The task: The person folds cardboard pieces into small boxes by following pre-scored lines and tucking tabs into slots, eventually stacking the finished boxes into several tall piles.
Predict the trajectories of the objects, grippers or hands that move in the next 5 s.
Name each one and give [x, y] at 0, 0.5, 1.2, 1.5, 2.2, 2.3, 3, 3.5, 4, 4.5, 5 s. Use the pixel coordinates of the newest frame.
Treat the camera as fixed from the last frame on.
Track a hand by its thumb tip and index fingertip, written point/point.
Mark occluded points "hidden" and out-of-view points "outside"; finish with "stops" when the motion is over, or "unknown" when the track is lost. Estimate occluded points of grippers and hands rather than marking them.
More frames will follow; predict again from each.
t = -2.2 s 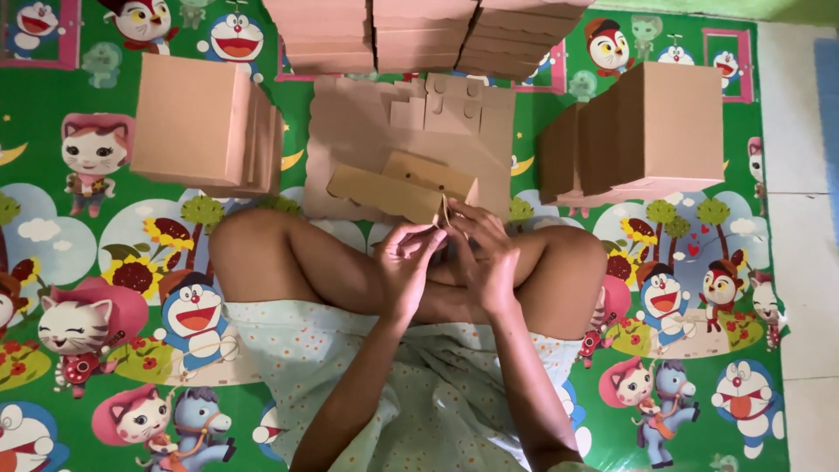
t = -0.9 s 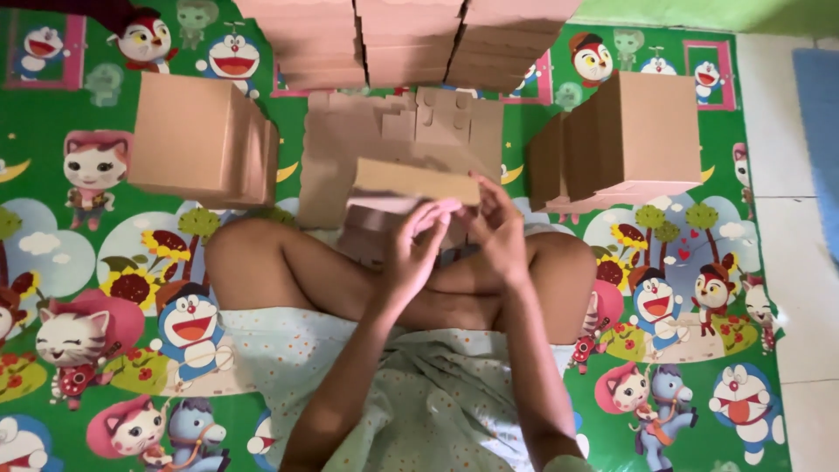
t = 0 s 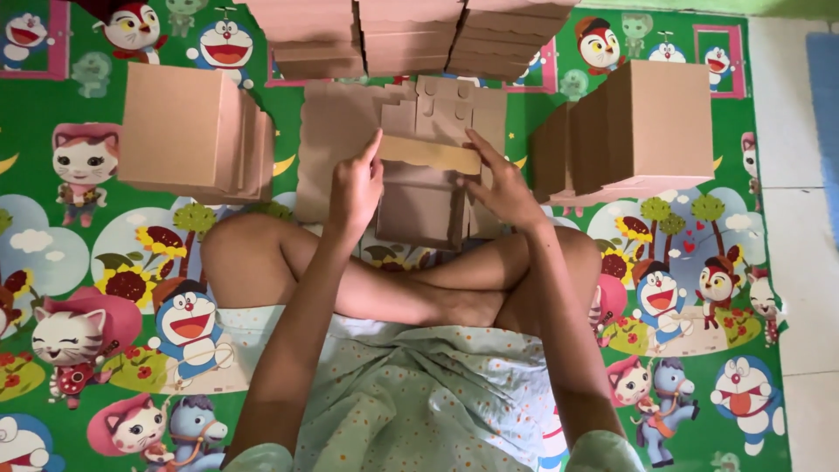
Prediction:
small folded cardboard box: [423, 191] [425, 188] [426, 182] [425, 185] [427, 187] [423, 197] [425, 197] [415, 205] [99, 143] [153, 128] [146, 127]
left hand: [373, 163]/[380, 133] [375, 159]/[382, 132] [381, 225]/[380, 217] [385, 233]/[379, 226] [372, 172]/[372, 156] [366, 183]/[366, 157] [400, 208]/[388, 174] [398, 201]/[377, 218] [95, 185]/[53, 186] [126, 161]/[103, 158] [92, 161]/[113, 157]
right hand: [467, 182]/[468, 130] [482, 171]/[479, 136] [447, 225]/[465, 198] [450, 236]/[465, 199] [472, 189]/[467, 165] [472, 201]/[465, 170] [432, 236]/[427, 197] [443, 224]/[441, 196] [481, 205]/[478, 191] [475, 208]/[468, 197] [472, 210]/[466, 200]

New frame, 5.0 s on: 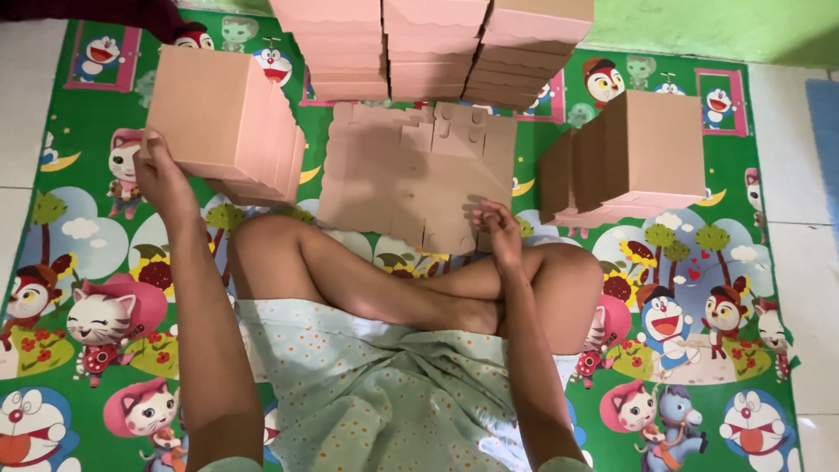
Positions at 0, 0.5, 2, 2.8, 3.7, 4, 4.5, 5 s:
small folded cardboard box: [202, 111] [197, 113] [210, 140] stops
die-cut cardboard box blank: [418, 176] [418, 176] [426, 187] [434, 181] [434, 210] stops
left hand: [154, 137]/[169, 138] [141, 137]/[159, 133] [456, 262]/[450, 231] [437, 260]/[442, 223] [473, 162]/[474, 134] [477, 183]/[475, 158] [462, 145]/[458, 144] [472, 146]/[466, 136]
right hand: [486, 214]/[481, 205] [483, 217]/[477, 208] [516, 209]/[521, 206] [516, 216]/[521, 207] [515, 249]/[524, 234] stops

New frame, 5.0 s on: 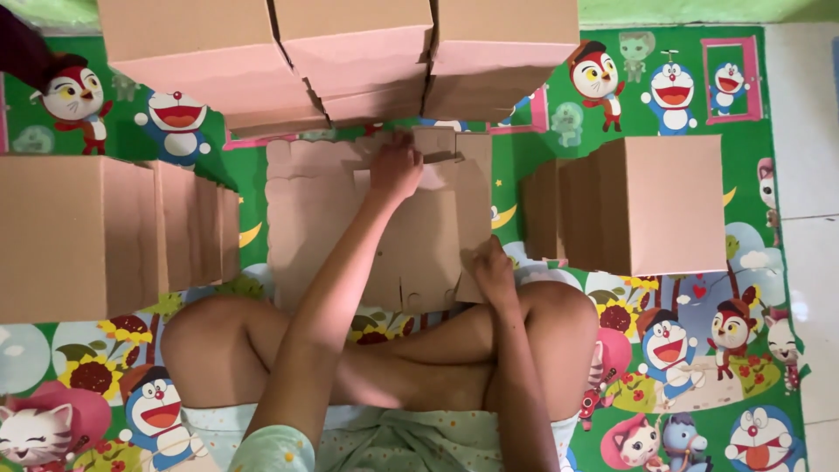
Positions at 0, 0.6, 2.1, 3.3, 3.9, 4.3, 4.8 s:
die-cut cardboard box blank: [383, 223] [389, 221] [379, 207] [397, 224] [397, 225] [398, 215] [398, 214]
left hand: [419, 151]/[412, 138] [396, 216]/[382, 196] [399, 288]/[374, 239] [379, 274]/[389, 255] [388, 275]/[397, 247] [411, 288]/[410, 258] [402, 283]/[401, 276]
right hand: [476, 255]/[488, 233] [482, 253]/[504, 228] [442, 240]/[459, 226] [411, 312]/[392, 281] [388, 199]/[377, 181] [379, 211]/[355, 199] [362, 234]/[379, 196]

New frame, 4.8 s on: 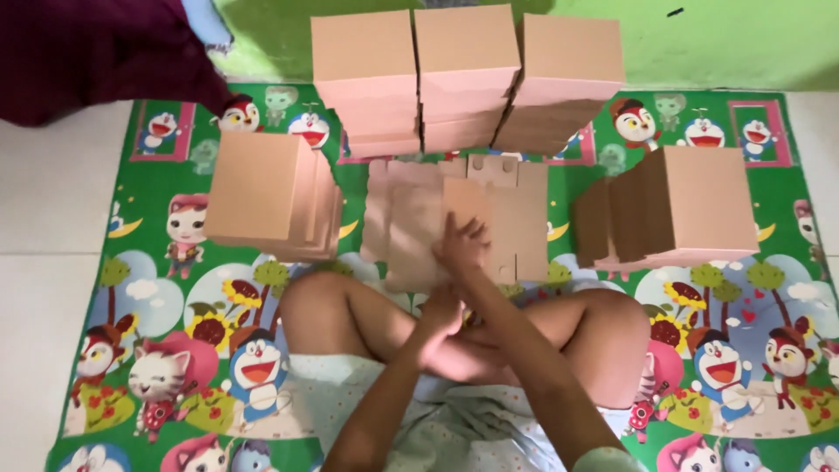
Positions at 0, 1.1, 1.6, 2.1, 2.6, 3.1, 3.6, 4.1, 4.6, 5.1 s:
die-cut cardboard box blank: [465, 228] [444, 230] [451, 231] [444, 227] [458, 236] [469, 241] [469, 236] [465, 241] [465, 248] [478, 239]
left hand: [463, 293]/[461, 289] [382, 240]/[382, 213] [389, 245]/[386, 210] [398, 241]/[370, 208] [395, 231]/[385, 201] [480, 251]/[463, 206] [462, 218]/[460, 205] [444, 256]/[442, 226] [444, 273]/[437, 235] [472, 300]/[453, 244]
right hand: [434, 241]/[452, 209] [481, 248]/[490, 204] [474, 260]/[496, 201] [481, 242]/[518, 198] [483, 246]/[521, 208] [480, 252]/[509, 212] [461, 264]/[498, 222] [467, 261]/[505, 223] [468, 266]/[498, 233] [501, 241]/[510, 230]

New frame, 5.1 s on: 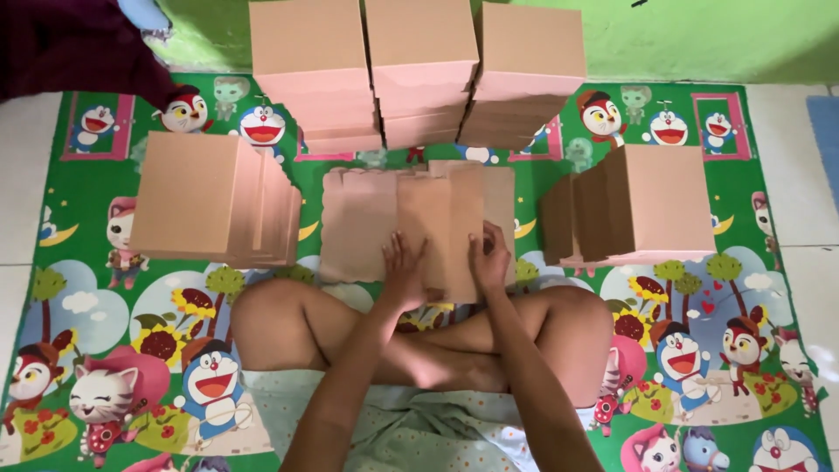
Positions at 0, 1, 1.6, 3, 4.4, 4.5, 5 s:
die-cut cardboard box blank: [442, 236] [420, 252] [420, 252] [436, 239] [418, 238] [408, 238] [393, 231]
left hand: [446, 292]/[426, 237] [337, 209]/[304, 193] [298, 203]/[285, 180] [447, 297]/[424, 236] [401, 270]/[404, 239] [377, 270]/[375, 234] [417, 279]/[427, 260]
right hand: [473, 232]/[482, 222] [524, 189]/[533, 182] [574, 150]/[580, 144] [452, 271]/[449, 245] [474, 248]/[499, 227] [475, 246]/[502, 226] [474, 254]/[497, 232]

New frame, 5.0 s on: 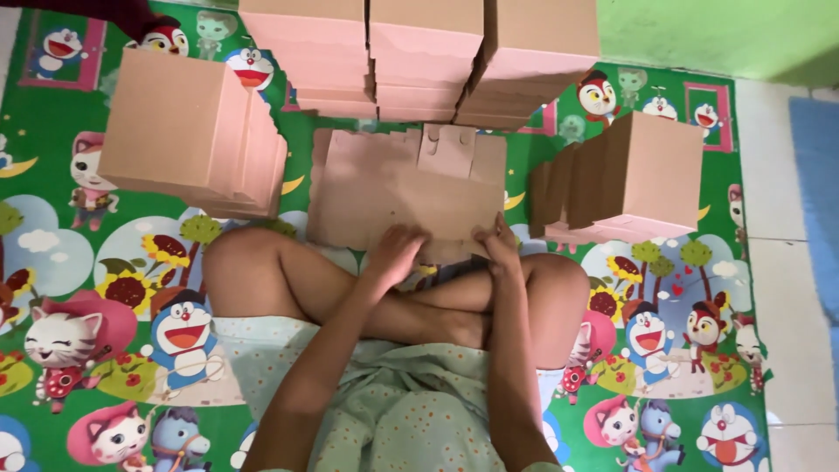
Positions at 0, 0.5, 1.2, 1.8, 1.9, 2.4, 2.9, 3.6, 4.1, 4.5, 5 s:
die-cut cardboard box blank: [414, 194] [409, 198] [409, 194] [409, 186] [414, 188] [414, 193] [414, 191] [417, 197] [409, 200] [422, 197] [436, 214]
left hand: [417, 252]/[429, 234] [436, 224]/[438, 209] [424, 229]/[428, 214] [407, 239]/[433, 212] [401, 241]/[434, 209] [407, 230]/[422, 195] [388, 236]/[399, 184] [373, 246]/[389, 206] [381, 213]/[377, 215] [395, 217]/[393, 213] [355, 260]/[347, 222]
right hand: [476, 231]/[500, 211] [526, 239]/[522, 217] [468, 246]/[475, 238] [452, 225]/[470, 212] [450, 226]/[470, 212] [450, 234]/[472, 224] [424, 230]/[448, 208] [416, 233]/[434, 216] [415, 236]/[433, 219] [413, 235]/[443, 215] [390, 246]/[408, 222]

